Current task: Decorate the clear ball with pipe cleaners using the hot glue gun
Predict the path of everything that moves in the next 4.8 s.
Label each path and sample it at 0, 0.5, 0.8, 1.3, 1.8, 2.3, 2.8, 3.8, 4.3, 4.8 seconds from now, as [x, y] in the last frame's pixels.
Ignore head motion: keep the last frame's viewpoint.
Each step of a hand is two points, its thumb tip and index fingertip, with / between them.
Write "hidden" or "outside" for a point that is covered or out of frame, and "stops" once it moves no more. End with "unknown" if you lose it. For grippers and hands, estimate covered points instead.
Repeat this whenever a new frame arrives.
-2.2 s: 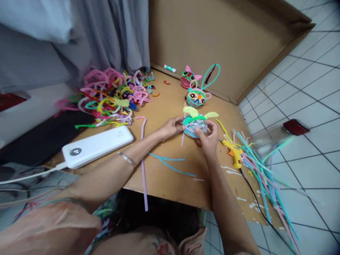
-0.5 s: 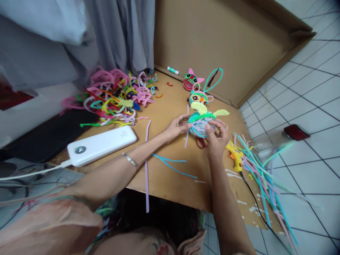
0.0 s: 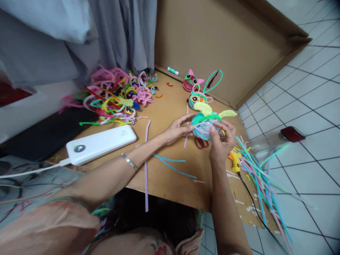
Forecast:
clear ball with green and blue pipe cleaners and yellow ears: [206, 125] [204, 127] [200, 127] [195, 129] [197, 128] [196, 129] [196, 128] [195, 129] [197, 128] [198, 128]
left hand: [197, 128]/[198, 116] [195, 127]/[195, 117] [191, 130]/[192, 119] [187, 129]/[182, 124] [187, 128]/[186, 128] [196, 128]/[186, 129] [195, 133]/[185, 127] [196, 132]/[193, 125] stops
right hand: [211, 128]/[213, 125] [208, 129]/[210, 127] [201, 130]/[202, 128] [197, 130]/[198, 128] [199, 128]/[199, 127] [198, 128]/[199, 126] [198, 128]/[198, 126] [196, 128]/[197, 125] [198, 127]/[198, 125] [208, 131]/[206, 128]

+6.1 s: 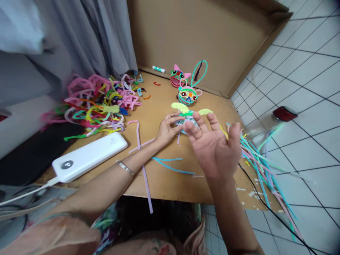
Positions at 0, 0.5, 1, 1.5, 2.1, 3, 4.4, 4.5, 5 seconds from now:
yellow hot glue gun: [230, 145] [230, 145] [230, 145] [230, 145] [230, 145] [228, 142] [213, 122] stops

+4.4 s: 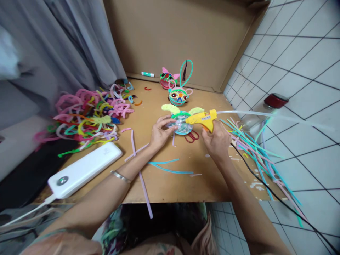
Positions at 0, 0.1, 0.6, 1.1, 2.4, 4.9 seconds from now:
yellow hot glue gun: [203, 119] [203, 119] [203, 119] [213, 120] [217, 140] [217, 140]
left hand: [179, 127]/[176, 122] [179, 127]/[176, 122] [178, 127]/[175, 122] [179, 127]/[176, 122] [178, 126]/[177, 119] [172, 124]/[168, 122]
right hand: [204, 127]/[207, 123] [204, 127]/[207, 123] [205, 128]/[208, 123] [210, 129]/[214, 127] [191, 113]/[190, 116] unknown

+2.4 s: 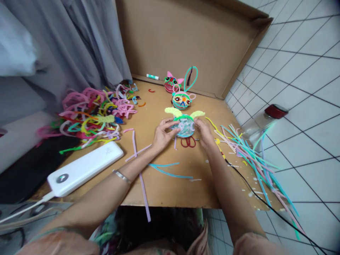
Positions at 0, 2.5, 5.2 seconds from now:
left hand: [181, 130]/[179, 123] [174, 127]/[170, 126] [173, 125]/[170, 127]

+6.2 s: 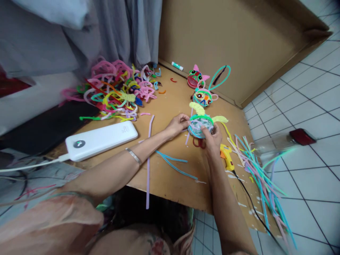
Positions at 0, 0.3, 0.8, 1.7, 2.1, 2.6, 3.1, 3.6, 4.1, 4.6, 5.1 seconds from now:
left hand: [194, 123]/[188, 121] [193, 124]/[188, 122] [194, 125]/[189, 124] [197, 127]/[197, 122] [197, 129]/[198, 121] [198, 131]/[199, 123] [199, 130]/[195, 122] [198, 129]/[196, 123] [198, 130]/[196, 124] [198, 130]/[193, 123] [197, 129]/[192, 124]

